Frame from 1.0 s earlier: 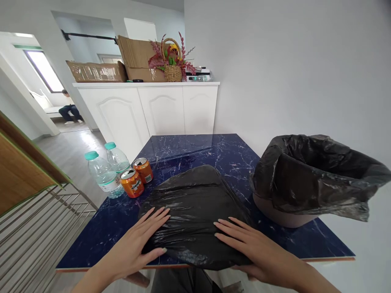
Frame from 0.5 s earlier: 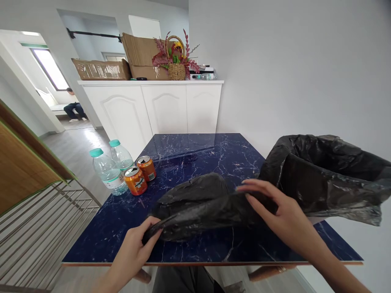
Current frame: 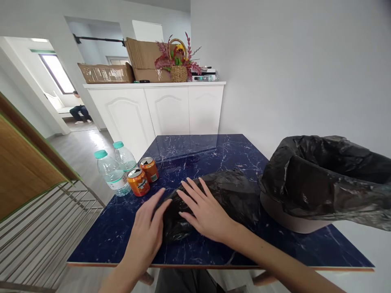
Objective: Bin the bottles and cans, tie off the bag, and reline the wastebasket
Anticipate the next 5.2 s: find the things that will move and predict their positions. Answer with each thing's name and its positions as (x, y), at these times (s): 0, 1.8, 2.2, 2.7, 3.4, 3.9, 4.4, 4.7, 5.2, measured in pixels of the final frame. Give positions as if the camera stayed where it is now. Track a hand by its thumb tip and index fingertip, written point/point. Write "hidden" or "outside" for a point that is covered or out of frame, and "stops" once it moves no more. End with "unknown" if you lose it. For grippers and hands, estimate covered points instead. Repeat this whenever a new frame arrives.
flat black trash bag: (219, 199) (195, 217) (202, 219) (200, 218) (199, 213) (198, 207) (204, 200) (200, 206) (201, 207)
left hand: (164, 215)/(171, 199) (164, 247)/(169, 230) (201, 230)/(206, 206) (202, 231)/(207, 208) (181, 241)/(184, 216) (186, 195)/(184, 201) (202, 209)/(208, 193) (197, 216)/(200, 196) (196, 216)/(198, 196)
right hand: (182, 214)/(177, 193) (185, 224)/(174, 216) (203, 199)/(204, 179) (196, 204)/(195, 191) (224, 235)/(209, 226) (214, 210)/(209, 190) (199, 213)/(195, 198) (200, 213)/(196, 197) (206, 211)/(201, 195)

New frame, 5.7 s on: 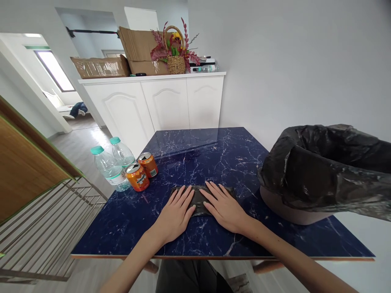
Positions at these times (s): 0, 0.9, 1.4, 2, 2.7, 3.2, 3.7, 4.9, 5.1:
flat black trash bag: (200, 201) (219, 184) (254, 133) (248, 154) (259, 168) stops
mauve plastic wastebasket: (297, 213) (297, 213) (297, 213) (297, 213) (297, 213) (291, 207) (243, 203) (205, 194) (199, 192)
black bin liner bag: (326, 169) (326, 169) (326, 169) (326, 169) (326, 169) (318, 169) (259, 166) (207, 166) (198, 166)
left hand: (194, 210)/(197, 191) (223, 197)/(213, 195) (254, 148)/(246, 145) (258, 177)/(269, 165) (241, 179)/(243, 168) (195, 180)/(198, 171) (191, 180)/(193, 171) unknown
right hand: (205, 205)/(200, 190) (259, 217)/(251, 196) (259, 211)/(250, 193) (254, 214)/(246, 197) (273, 222)/(261, 205) (341, 182)/(347, 170) (269, 180)/(279, 174) (236, 193)/(232, 196) (241, 164)/(233, 182)

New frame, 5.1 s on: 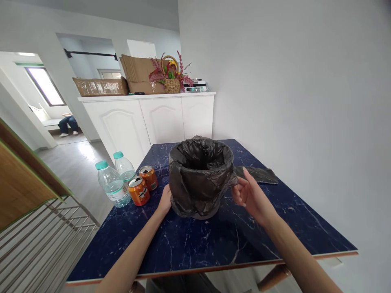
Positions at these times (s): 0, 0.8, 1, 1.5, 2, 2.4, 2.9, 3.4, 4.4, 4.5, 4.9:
clear bottle with teal cap: (113, 185) (113, 185) (113, 185) (100, 187) (154, 129) (189, 158) (185, 163) (190, 167) (190, 167) hidden hidden
clear bottle with teal cap: (125, 169) (125, 169) (125, 169) (125, 169) (125, 169) (125, 169) (125, 169) (125, 171) (203, 154) (204, 159) hidden
left hand: (181, 182)/(181, 178) (173, 194)/(173, 197) (120, 178)/(118, 176) (99, 173)/(88, 169) (137, 116)/(117, 83) (199, 155)/(196, 148) (196, 153)/(191, 160) (126, 156)/(121, 152) (209, 148)/(207, 138) (212, 157)/(212, 148) (176, 124)/(179, 128)
right hand: (239, 171)/(234, 188) (238, 213)/(236, 217) (238, 217)/(236, 219) (238, 218)/(236, 222) stops

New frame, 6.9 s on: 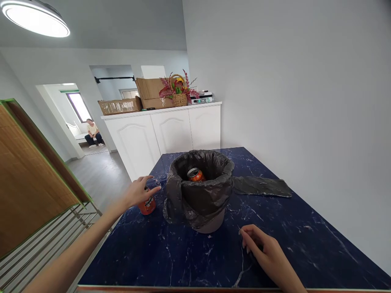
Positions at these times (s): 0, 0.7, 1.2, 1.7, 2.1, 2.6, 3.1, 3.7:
black bin liner bag: (200, 191) (200, 191) (200, 191) (200, 191) (200, 191) (200, 191) (197, 186) (198, 152)
orange soda can: (147, 204) (148, 198) (154, 154) (206, 175) (206, 175) (206, 175) (206, 175) hidden
left hand: (160, 187)/(155, 179) (151, 187)/(148, 190) (155, 141)/(151, 144) (205, 144)/(204, 140) (168, 157)/(167, 160) (166, 177)/(171, 187) (162, 166)/(160, 164) (171, 123)/(167, 116)
right hand: (241, 232)/(239, 239) (241, 233)/(240, 238) (241, 232)/(239, 239) (241, 231)/(240, 239) (241, 232)/(239, 240) (238, 187)/(234, 188) (234, 162)/(245, 162) (229, 117)/(238, 112)

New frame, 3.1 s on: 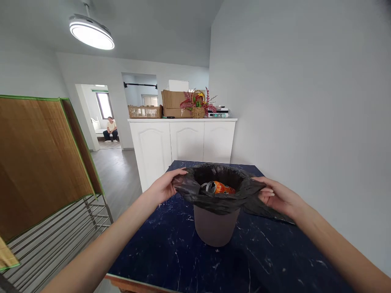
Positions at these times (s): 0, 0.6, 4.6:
black bin liner bag: (218, 195) (222, 165) (165, 266)
left hand: (188, 172)/(185, 170) (201, 137)/(198, 130) (72, 238)/(93, 232)
right hand: (252, 179)/(263, 181) (252, 138)/(261, 135) (255, 223)/(255, 238)

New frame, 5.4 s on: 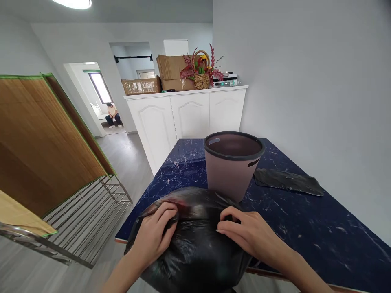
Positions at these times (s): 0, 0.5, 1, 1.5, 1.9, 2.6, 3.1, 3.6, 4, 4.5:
black bin liner bag: (194, 238) (194, 239) (199, 231) (193, 239) (189, 229) (195, 255) (194, 242) (194, 239) (192, 236) (189, 238)
left hand: (172, 218)/(178, 218) (186, 204)/(189, 204) (194, 193)/(190, 181) (209, 187)/(206, 196) (190, 177)/(185, 179) (198, 220)/(217, 228) (194, 216)/(172, 182) (187, 212)/(190, 226) (181, 203)/(184, 217) (190, 186)/(195, 184)
right hand: (224, 227)/(218, 232) (226, 219)/(223, 226) (230, 179)/(226, 187) (196, 210)/(192, 183) (214, 172)/(207, 183) (176, 217)/(167, 192) (193, 179)/(177, 194) (191, 196)/(194, 224) (201, 199)/(190, 202) (200, 194)/(184, 177)

